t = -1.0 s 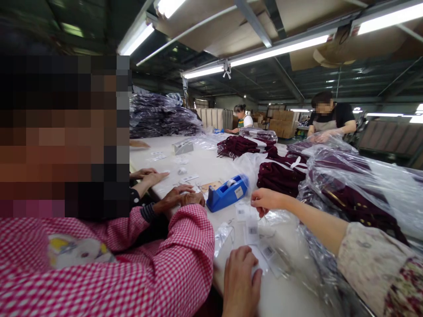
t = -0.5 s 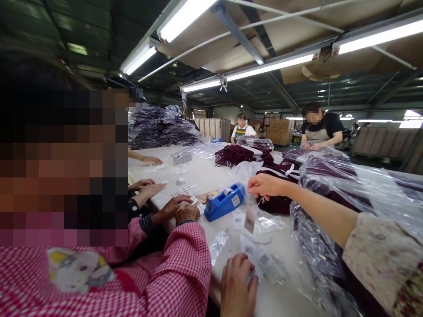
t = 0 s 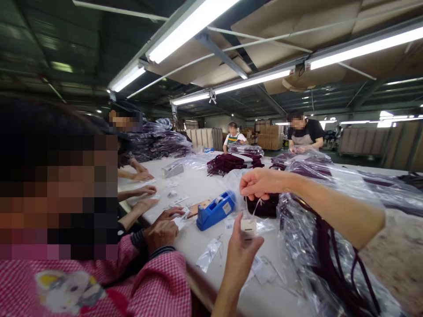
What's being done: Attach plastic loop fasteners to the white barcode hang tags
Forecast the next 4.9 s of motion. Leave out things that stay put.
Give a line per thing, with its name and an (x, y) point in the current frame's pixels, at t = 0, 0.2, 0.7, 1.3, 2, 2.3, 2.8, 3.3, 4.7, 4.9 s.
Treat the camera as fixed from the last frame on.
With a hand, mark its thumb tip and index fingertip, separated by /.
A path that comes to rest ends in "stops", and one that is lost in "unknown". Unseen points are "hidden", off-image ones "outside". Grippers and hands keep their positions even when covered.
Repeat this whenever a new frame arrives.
white barcode hang tag with string: (248, 231) (265, 253) (292, 277) (289, 257) (292, 242) (293, 246) (294, 248) (293, 254) (308, 248) (307, 253)
small clear plastic sleeve: hidden hidden hidden hidden hidden hidden (268, 227) (264, 229) (281, 263) (279, 275)
left hand: (261, 240)/(248, 221) (270, 251)/(272, 251) (299, 279)/(298, 280) (276, 272)/(277, 279) (267, 231)/(262, 226) (275, 232)/(271, 228) (271, 227)/(268, 223) (262, 221)/(259, 218) (281, 240)/(289, 254) (276, 246)/(291, 260)
right hand: (243, 196)/(245, 195) (267, 198)/(268, 199) (290, 261)/(276, 235) (298, 249)/(300, 252) (300, 235)/(302, 241) (300, 238)/(302, 245) (301, 240)/(303, 246) (300, 243)/(302, 249) (307, 238)/(300, 235) (305, 244)/(300, 240)

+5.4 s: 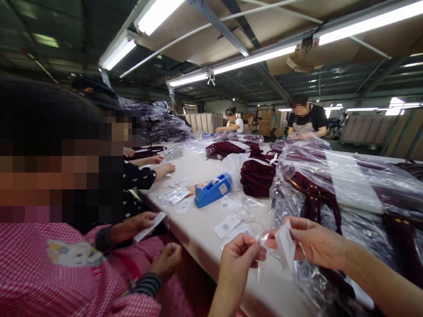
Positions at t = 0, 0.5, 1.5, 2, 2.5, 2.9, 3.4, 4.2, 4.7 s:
white barcode hang tag with string: (285, 246) (283, 225) (278, 230) (279, 229) (276, 236) (275, 238) (275, 240) (279, 242) (278, 244)
small clear plastic sleeve: (262, 250) (273, 284) (273, 283) (272, 289) (275, 289) (273, 291) (271, 292) (274, 284) (274, 285)
left hand: (261, 244)/(258, 250) (273, 262)/(267, 267) (272, 267)/(267, 277) (271, 267)/(271, 277) (274, 270)/(272, 282) (273, 270)/(269, 281) (280, 271)/(274, 275) (279, 272)/(277, 280) (276, 269)/(276, 279)
right hand: (289, 233)/(285, 233) (294, 217)/(294, 220) (290, 223)/(292, 228) (291, 223)/(293, 229) (287, 227)/(290, 233) (287, 230)/(290, 235) (287, 231)/(288, 236) (284, 233)/(288, 234) (276, 240)/(284, 250)

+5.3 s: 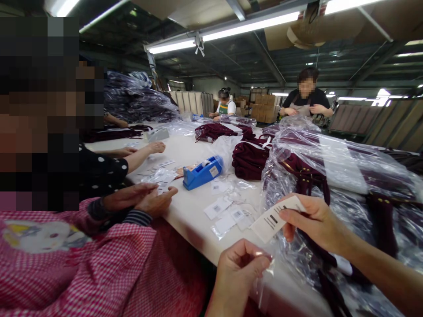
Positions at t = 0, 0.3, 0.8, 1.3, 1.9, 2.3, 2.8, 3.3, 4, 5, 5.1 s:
white barcode hang tag with string: (275, 219) (271, 221) (268, 226) (286, 219) (307, 270) (304, 265) (303, 255) (294, 237) (286, 235) (272, 234) (271, 237)
small clear plastic sleeve: (264, 276) (264, 278) (261, 274) (261, 258) hidden hidden hidden (267, 266) stops
left hand: (270, 260)/(263, 265) (270, 259)/(261, 267) (265, 251)/(259, 263) (249, 260)/(259, 256) (255, 258)/(261, 257) (256, 257)/(262, 256) (258, 259)/(265, 255) (262, 257)/(268, 254) (264, 256)/(267, 260) (262, 247)/(267, 249) (262, 250)/(265, 249)
right hand: (280, 214)/(278, 219) (274, 218)/(271, 222) (270, 223)/(270, 227) (288, 212)/(286, 220) (317, 276)/(312, 272) (318, 269)/(310, 265) (311, 250)/(305, 253) (297, 238)/(290, 240) (291, 236)/(285, 240) (273, 228)/(279, 232) (273, 233)/(278, 237)

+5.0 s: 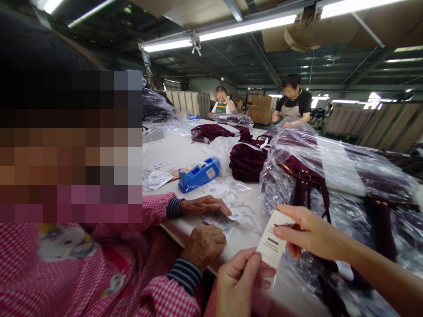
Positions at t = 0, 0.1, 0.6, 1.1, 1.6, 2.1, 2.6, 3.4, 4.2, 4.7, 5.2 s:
white barcode hang tag with string: (273, 240) (272, 245) (283, 273) (272, 242) (271, 243) (287, 271) (284, 247) (279, 236) (282, 244) (282, 246) (277, 254)
small clear plastic sleeve: (267, 273) (267, 274) (258, 268) (265, 269) (265, 268) (268, 270) (271, 261) (269, 268) (272, 266) (271, 265) (273, 268)
left hand: (263, 256)/(268, 257) (263, 259)/(266, 257) (252, 275)/(255, 278) (263, 259)/(266, 260) (264, 261)/(261, 266) (258, 271)/(264, 265) (268, 268)/(272, 266) (270, 264)/(273, 268) (268, 263)/(269, 267) (265, 260)/(267, 268) (272, 264)/(275, 267)
right hand: (274, 234)/(281, 239) (275, 240)/(279, 244) (298, 269)/(293, 285) (275, 239)/(277, 241) (276, 240)/(272, 243) (298, 269)/(292, 282) (291, 247)/(290, 250) (286, 236)/(283, 234) (290, 243)/(285, 238) (288, 242)/(286, 242) (279, 247)/(277, 252)

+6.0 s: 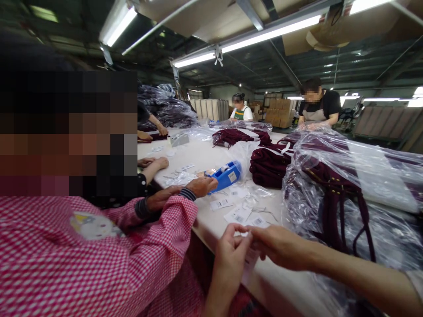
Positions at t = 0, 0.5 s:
white barcode hang tag with string: (250, 260) (223, 215)
small clear plastic sleeve: (249, 263) (223, 215)
left hand: (252, 231)/(249, 231) (224, 225)/(228, 223)
right hand: (258, 248)/(250, 246) (215, 214)/(217, 212)

